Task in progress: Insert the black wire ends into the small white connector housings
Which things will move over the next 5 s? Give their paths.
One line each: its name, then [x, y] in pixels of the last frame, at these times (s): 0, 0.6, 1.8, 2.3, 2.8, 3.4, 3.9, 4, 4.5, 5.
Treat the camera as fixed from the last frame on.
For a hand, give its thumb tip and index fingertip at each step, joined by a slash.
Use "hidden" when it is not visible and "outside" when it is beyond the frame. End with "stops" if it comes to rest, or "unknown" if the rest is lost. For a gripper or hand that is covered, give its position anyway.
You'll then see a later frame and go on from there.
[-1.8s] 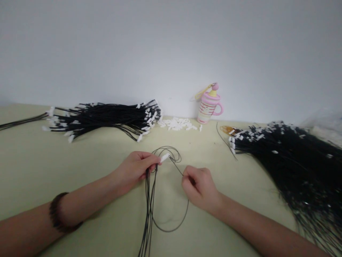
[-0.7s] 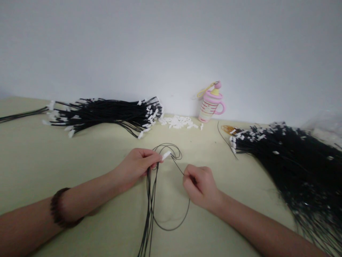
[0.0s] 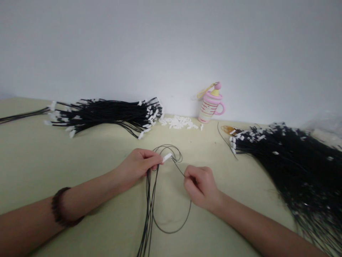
black wire harness with white connectors: [164, 161] [165, 163] [172, 170] [173, 168] [166, 156] [166, 173] [170, 166] [170, 164] [167, 159] [165, 157]
left hand: [164, 160]/[159, 168] [165, 162]/[161, 169] [172, 166]/[166, 178] [173, 166]/[168, 177] [165, 154]/[162, 163] [164, 170]/[164, 177] [169, 163]/[166, 171] [170, 163]/[168, 170] [167, 157]/[163, 166] [165, 155]/[162, 164]
right hand: [189, 180]/[191, 186] [192, 178]/[194, 185] [182, 174]/[180, 179] [181, 173]/[178, 177] [179, 172]/[174, 169] [189, 158]/[182, 155] [178, 180]/[178, 182] [168, 192]/[170, 193] [171, 187]/[171, 190] [287, 111]/[284, 108]

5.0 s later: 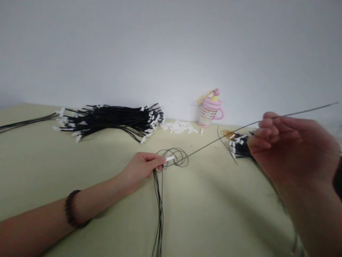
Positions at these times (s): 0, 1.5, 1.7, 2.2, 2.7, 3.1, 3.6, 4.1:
black wire harness with white connectors: [168, 161] [169, 161] [170, 161] [170, 161] [170, 161] [171, 166] [173, 170] [173, 170]
left hand: [167, 159]/[165, 168] [170, 159]/[167, 169] [169, 160]/[164, 171] [170, 160]/[168, 169] [170, 160]/[167, 170] [172, 164]/[162, 174] [172, 168]/[165, 177] [172, 168]/[166, 177]
right hand: [279, 119]/[276, 116] [181, 177]/[180, 188] [180, 175]/[184, 188] [180, 176]/[185, 189] [180, 175]/[185, 189] [181, 179]/[183, 187] [181, 179]/[179, 182] [182, 178]/[178, 180]

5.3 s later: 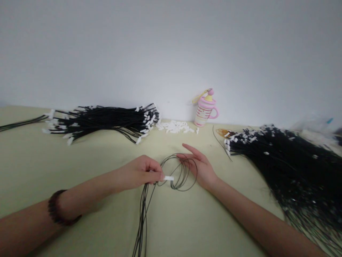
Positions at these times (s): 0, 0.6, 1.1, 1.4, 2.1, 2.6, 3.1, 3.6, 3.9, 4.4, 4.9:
black wire harness with white connectors: [166, 179] [166, 168] [161, 162] [161, 159] [162, 160] [163, 160] [163, 161] [167, 172] [167, 173] [168, 175] [169, 176]
left hand: [167, 176]/[161, 185] [166, 166]/[162, 175] [163, 160]/[158, 171] [162, 157]/[160, 167] [162, 158]/[162, 166] [162, 158]/[161, 166] [163, 160]/[158, 170] [167, 170]/[164, 179] [167, 172]/[162, 180] [167, 172]/[162, 181] [169, 174]/[164, 183]
right hand: [186, 157]/[184, 146] [159, 203]/[152, 202] [242, 120]/[239, 114] [191, 153]/[190, 156] [179, 174]/[182, 182] [180, 173]/[181, 181] [178, 175]/[180, 182] [175, 183]/[177, 189] [175, 184]/[172, 188] stops

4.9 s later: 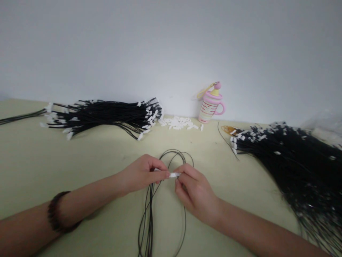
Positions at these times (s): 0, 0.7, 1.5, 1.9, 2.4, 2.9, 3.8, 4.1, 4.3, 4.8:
black wire harness with white connectors: [172, 176] [156, 161] [171, 168] [174, 167] [169, 164] [168, 158] [165, 158] stops
left hand: [172, 174]/[166, 182] [154, 159]/[153, 166] [171, 166]/[170, 176] [171, 168]/[168, 178] [169, 163]/[169, 172] [167, 157]/[166, 169] [166, 156]/[166, 166] [165, 155]/[165, 164] stops
right hand: [178, 182]/[174, 188] [179, 171]/[177, 166] [202, 168]/[202, 158] [191, 170]/[188, 169] [168, 182]/[169, 185] [162, 180]/[165, 190] [213, 148]/[209, 158] [250, 113]/[242, 110] [208, 137]/[204, 138] [182, 180]/[186, 186]

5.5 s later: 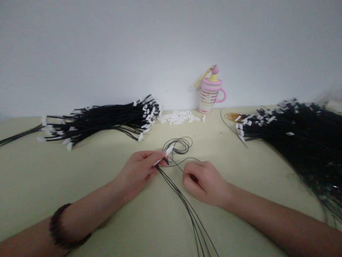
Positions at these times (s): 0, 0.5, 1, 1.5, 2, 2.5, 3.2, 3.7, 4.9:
black wire harness with white connectors: [168, 153] [170, 155] [165, 151] [166, 151] [169, 154] [172, 155] [173, 155] [174, 156] [163, 146]
left hand: [167, 153]/[166, 163] [169, 155]/[170, 165] [165, 150]/[167, 154] [166, 151]/[167, 156] [167, 153]/[169, 161] [169, 154]/[170, 164] [171, 155]/[171, 166] [171, 157]/[172, 167] [162, 147]/[164, 150]
right hand: [187, 178]/[192, 184] [185, 172]/[183, 174] [203, 137]/[200, 135] [234, 115]/[235, 117] [180, 168]/[179, 165] [180, 169]/[180, 171] [182, 168]/[181, 171] [182, 168]/[182, 174] [179, 168]/[175, 168]

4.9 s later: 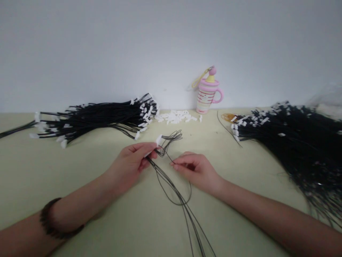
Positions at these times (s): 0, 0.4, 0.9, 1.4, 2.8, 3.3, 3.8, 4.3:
black wire harness with white connectors: [159, 144] [149, 161] [170, 166] [168, 158] [164, 155] [163, 150] [163, 150] [170, 157]
left hand: [158, 145]/[160, 149] [146, 161]/[148, 168] [169, 166]/[168, 176] [166, 158]/[166, 170] [165, 154]/[166, 162] [162, 150]/[165, 156] [160, 149]/[164, 155] [168, 158]/[168, 170]
right hand: [175, 167]/[170, 167] [181, 167]/[178, 161] [201, 142]/[199, 138] [168, 184]/[171, 191] [223, 114]/[218, 120] [185, 167]/[184, 173] [186, 168]/[186, 174] [183, 170]/[180, 176]

